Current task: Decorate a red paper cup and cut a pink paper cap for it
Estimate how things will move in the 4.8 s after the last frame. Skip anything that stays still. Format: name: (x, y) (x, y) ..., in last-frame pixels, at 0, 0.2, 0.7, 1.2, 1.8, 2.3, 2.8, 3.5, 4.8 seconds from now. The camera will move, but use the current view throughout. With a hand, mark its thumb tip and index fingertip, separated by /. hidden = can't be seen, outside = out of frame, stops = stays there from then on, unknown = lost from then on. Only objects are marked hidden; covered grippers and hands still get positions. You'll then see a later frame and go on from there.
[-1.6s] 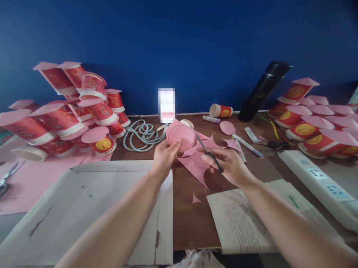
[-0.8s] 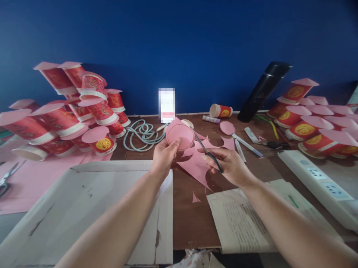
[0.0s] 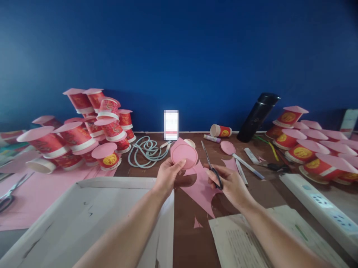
pink paper circle: (184, 153) (185, 155) (187, 158) (188, 159) (191, 159) (187, 159) (186, 159) (186, 160) (187, 162)
black-handled scissors: (211, 167) (211, 169) (209, 172) (209, 171) (208, 171) (208, 169) (206, 172) stops
left hand: (186, 158)/(184, 164) (187, 159)/(187, 159) (190, 162)/(187, 159) (190, 161)/(189, 158) (192, 163)/(191, 163) (188, 160)/(191, 161) (188, 160)/(188, 161) (189, 160)/(189, 161) (191, 162)/(192, 162)
right hand: (206, 171)/(202, 165) (206, 171)/(202, 166) (203, 177)/(201, 174) (204, 176)/(201, 168) (202, 178)/(201, 173) (203, 172)/(199, 171) (202, 175)/(195, 172) (202, 178)/(196, 173) (201, 176)/(202, 181)

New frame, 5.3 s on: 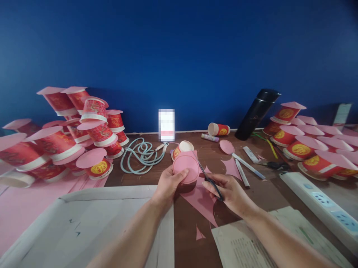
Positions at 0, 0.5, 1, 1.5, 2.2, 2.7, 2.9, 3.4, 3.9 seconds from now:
left hand: (190, 169)/(191, 167) (189, 168)/(189, 166) (188, 168)/(189, 168) (188, 168)/(187, 167) (186, 166)/(185, 167) (186, 166)/(184, 170) (186, 166)/(182, 171) (184, 165)/(182, 170) (183, 164)/(180, 169)
right hand: (202, 183)/(202, 187) (203, 183)/(197, 176) (204, 184)/(197, 178) (204, 185)/(198, 179) (205, 185)/(198, 179) (205, 185)/(198, 179) (205, 185)/(199, 180) (206, 186)/(201, 185) (205, 186)/(201, 185)

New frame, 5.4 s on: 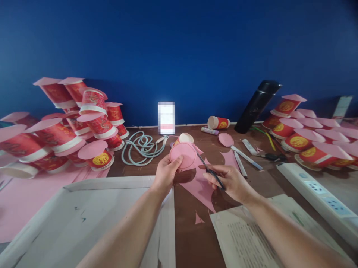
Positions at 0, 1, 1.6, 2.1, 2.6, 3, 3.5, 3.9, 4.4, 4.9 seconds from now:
left hand: (183, 155)/(180, 162) (182, 153)/(180, 160) (187, 157)/(186, 157) (186, 157)/(186, 156) (186, 156)/(185, 156) (185, 156)/(185, 156) (186, 155)/(185, 156) (184, 155)/(183, 157) (186, 155)/(185, 157) (187, 157)/(186, 156)
right hand: (204, 174)/(198, 169) (205, 175)/(203, 178) (204, 176)/(198, 168) (205, 176)/(199, 169) (206, 176)/(199, 169) stops

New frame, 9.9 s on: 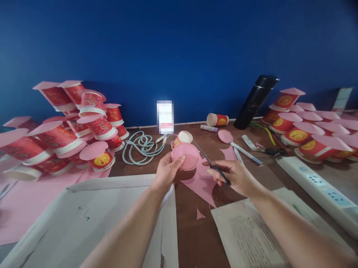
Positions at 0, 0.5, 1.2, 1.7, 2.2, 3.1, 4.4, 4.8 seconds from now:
pink paper circle: (185, 156) (180, 151) (182, 153) (183, 153) (183, 154) (184, 155) stops
right hand: (208, 172)/(202, 165) (206, 170)/(201, 164) (204, 173)/(199, 169) (205, 173)/(199, 167) (205, 174)/(199, 167) (205, 173)/(201, 173) (205, 173)/(201, 171) (206, 171)/(203, 174)

